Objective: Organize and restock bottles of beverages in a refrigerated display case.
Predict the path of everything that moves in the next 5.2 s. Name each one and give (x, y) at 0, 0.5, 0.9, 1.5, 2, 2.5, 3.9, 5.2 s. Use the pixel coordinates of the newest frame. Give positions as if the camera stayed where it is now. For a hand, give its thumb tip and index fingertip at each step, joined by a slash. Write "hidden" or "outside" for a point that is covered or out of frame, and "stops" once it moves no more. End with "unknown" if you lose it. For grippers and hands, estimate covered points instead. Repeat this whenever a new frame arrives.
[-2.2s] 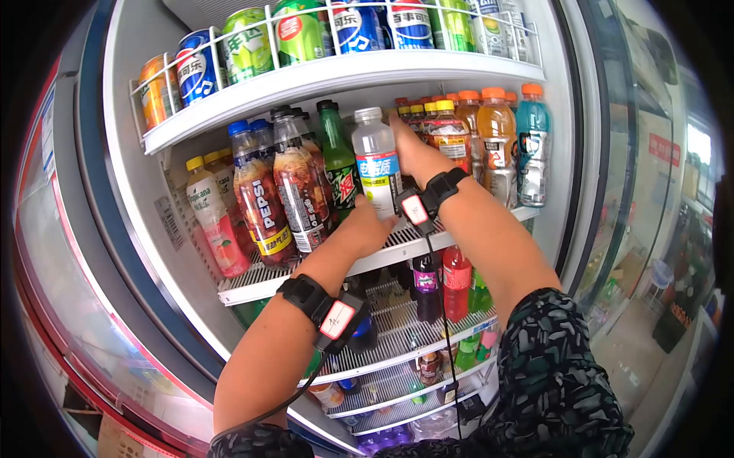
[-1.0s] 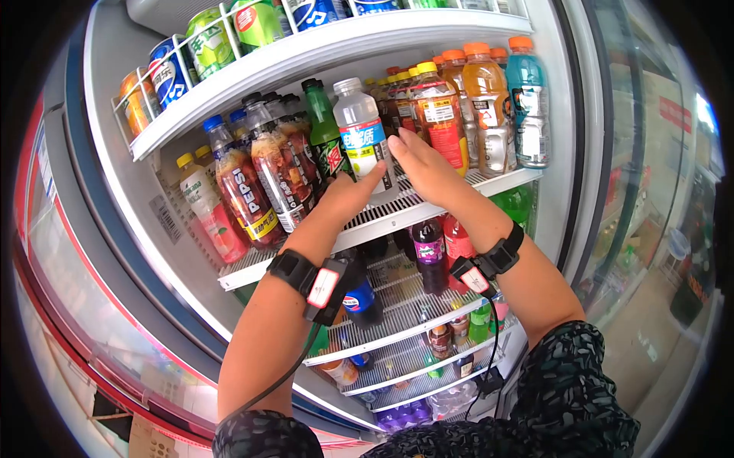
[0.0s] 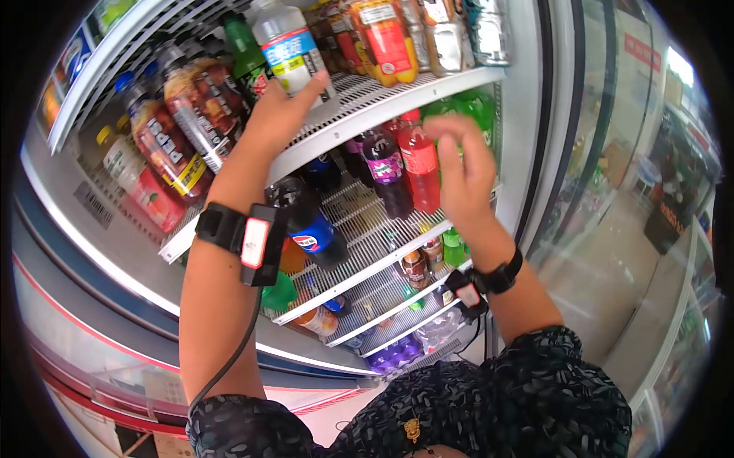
clear electrolyte drink bottle with blue and white label: (294, 57) (287, 60) (286, 62) (286, 61) (288, 61) (292, 64) hidden (285, 87)
left hand: (321, 74)/(300, 84) (313, 67)/(297, 74) (306, 67)/(295, 80) (305, 67)/(293, 75) (307, 67)/(296, 77) (305, 68)/(294, 84) (342, 149)/(340, 148) (335, 153)/(356, 158)
right hand: (439, 134)/(435, 121) (408, 247)/(410, 240) (410, 246)/(411, 238) (411, 247)/(412, 239) (411, 247)/(412, 240) (411, 245)/(410, 238) (407, 248)/(400, 239) (409, 247)/(406, 237)

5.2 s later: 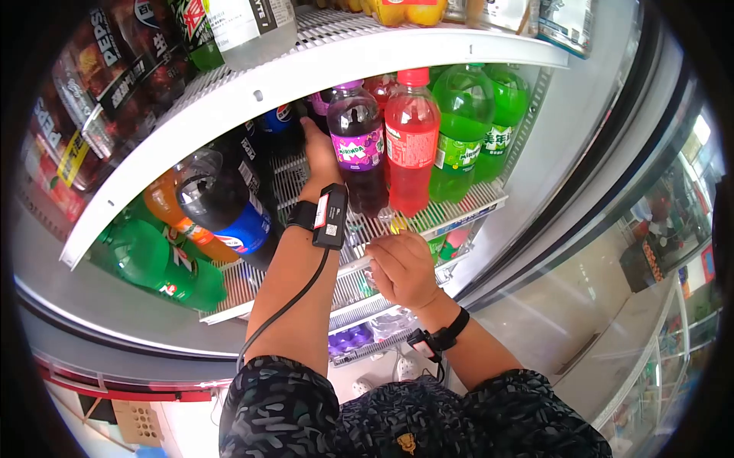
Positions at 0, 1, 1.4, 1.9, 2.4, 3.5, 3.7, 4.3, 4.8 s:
small green soda bottle: (372, 289) (372, 289) (372, 289) (372, 289) (372, 289) (357, 347) (331, 325) (317, 289) (308, 266)
left hand: (298, 113)/(327, 121) (220, 312)/(217, 303) (230, 305)/(225, 301) (242, 302)/(230, 295) (254, 299)/(235, 310) (247, 300)/(236, 310) stops
right hand: (374, 259)/(372, 246) (388, 383)/(392, 367) (399, 414)/(404, 403) (395, 418)/(403, 410) (394, 392)/(402, 383) (362, 366)/(367, 339) (339, 349)/(348, 320) (276, 252)/(279, 237) (344, 329)/(350, 302)

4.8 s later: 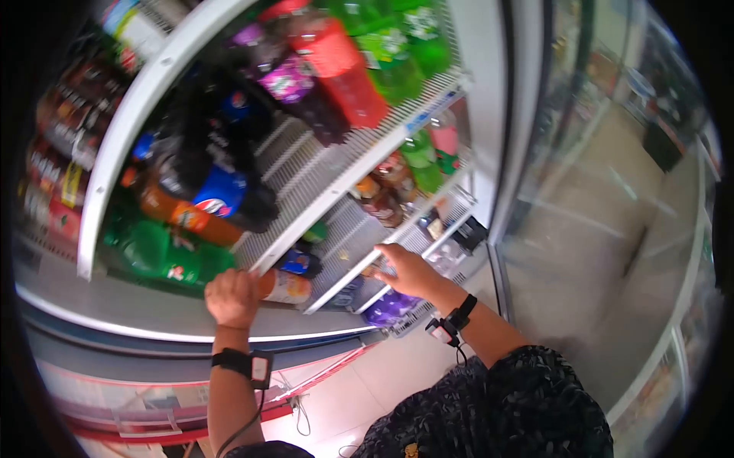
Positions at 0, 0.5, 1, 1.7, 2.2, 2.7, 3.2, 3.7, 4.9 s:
left hand: (264, 266)/(255, 279) (264, 260)/(256, 276) (261, 261)/(252, 272) (257, 260)/(250, 270) (256, 261)/(250, 267) (254, 261)/(248, 266) (258, 261)/(251, 265) (263, 264)/(255, 276) (285, 236)/(275, 243)
right hand: (376, 278)/(374, 248) (447, 255)/(454, 239) (424, 266)/(428, 250) (433, 291)/(436, 283) (430, 311)/(433, 303) (436, 305)/(438, 298) (434, 311)/(437, 304) (439, 297)/(439, 288) (373, 224)/(399, 191)

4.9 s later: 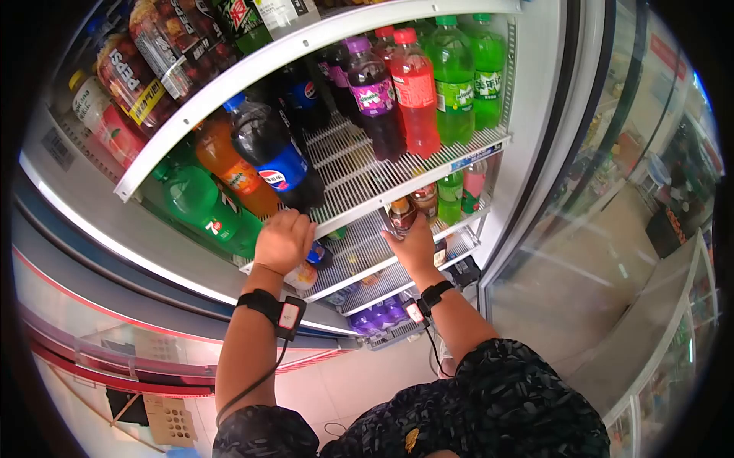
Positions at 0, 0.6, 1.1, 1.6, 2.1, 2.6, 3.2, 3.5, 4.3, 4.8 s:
brown tea bottle with orange cap: (401, 218) (477, 212) (449, 251) (401, 268) (396, 267) hidden hidden hidden (380, 271) (380, 271)
large dark tea bottle with white cap: (390, 204) (390, 204) (390, 204) (390, 204) (390, 204) (369, 222) (348, 241) (352, 246) (355, 147) (341, 126)
right hand: (383, 231)/(412, 207) (457, 220)/(476, 208) (437, 265)/(449, 245) (393, 271)/(399, 265) (387, 281)/(395, 269) (364, 189)/(377, 184) (353, 238)/(349, 206) (361, 231)/(346, 214) (343, 193)/(356, 114) (331, 144)/(351, 102)

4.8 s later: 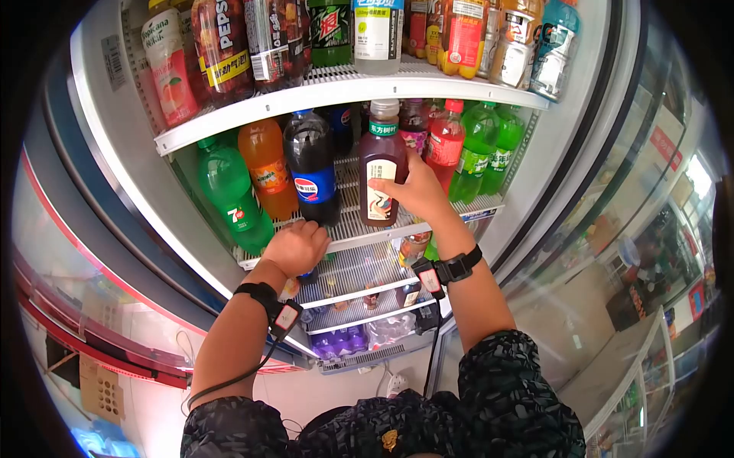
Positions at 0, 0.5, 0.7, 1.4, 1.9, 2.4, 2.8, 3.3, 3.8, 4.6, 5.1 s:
large dark tea bottle with white cap: (382, 166) (375, 160) (371, 155) (341, 137) (340, 136) (340, 136) (340, 136) (340, 136) (340, 136) (340, 136) hidden
large yellow tea bottle with white cap: hidden hidden hidden hidden hidden hidden hidden (369, 270) (417, 281) (375, 160) (347, 147)
right hand: (372, 178)/(393, 147) (362, 194)/(397, 177) (357, 192)/(392, 175) (331, 167)/(358, 144) (384, 285)/(370, 287) (352, 228)/(361, 215) (351, 228)/(360, 216) (363, 279)/(362, 271) (417, 321)/(398, 278) (357, 193)/(402, 169) (345, 185)/(375, 165)

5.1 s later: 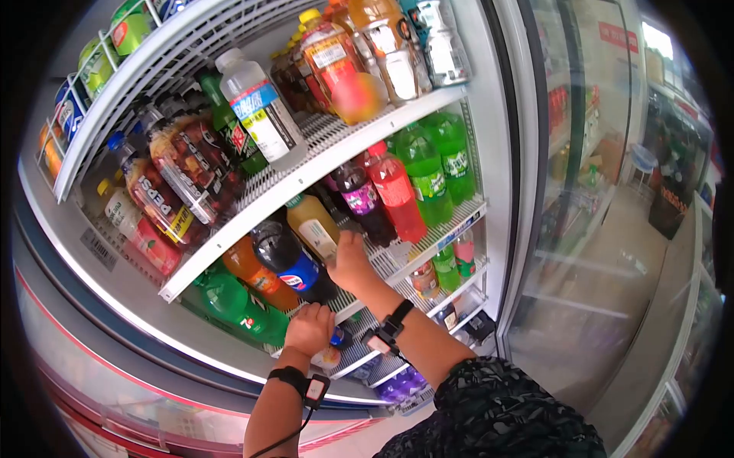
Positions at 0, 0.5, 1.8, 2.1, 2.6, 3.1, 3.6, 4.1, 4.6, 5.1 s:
large yellow tea bottle with white cap: hidden hidden (376, 314) (388, 318) (227, 133) (236, 154) stops
yellow tea bottle with red and white label: hidden hidden hidden hidden hidden hidden hidden hidden (368, 271) (413, 341)
right hand: (329, 258)/(345, 229) (370, 331)/(372, 324) (376, 318)/(370, 300) (379, 341)/(376, 303) (204, 150)/(231, 107) (286, 297)/(309, 294) (368, 285)/(370, 277) (362, 270)/(366, 262) (366, 285)/(366, 274) (416, 344)/(405, 314)

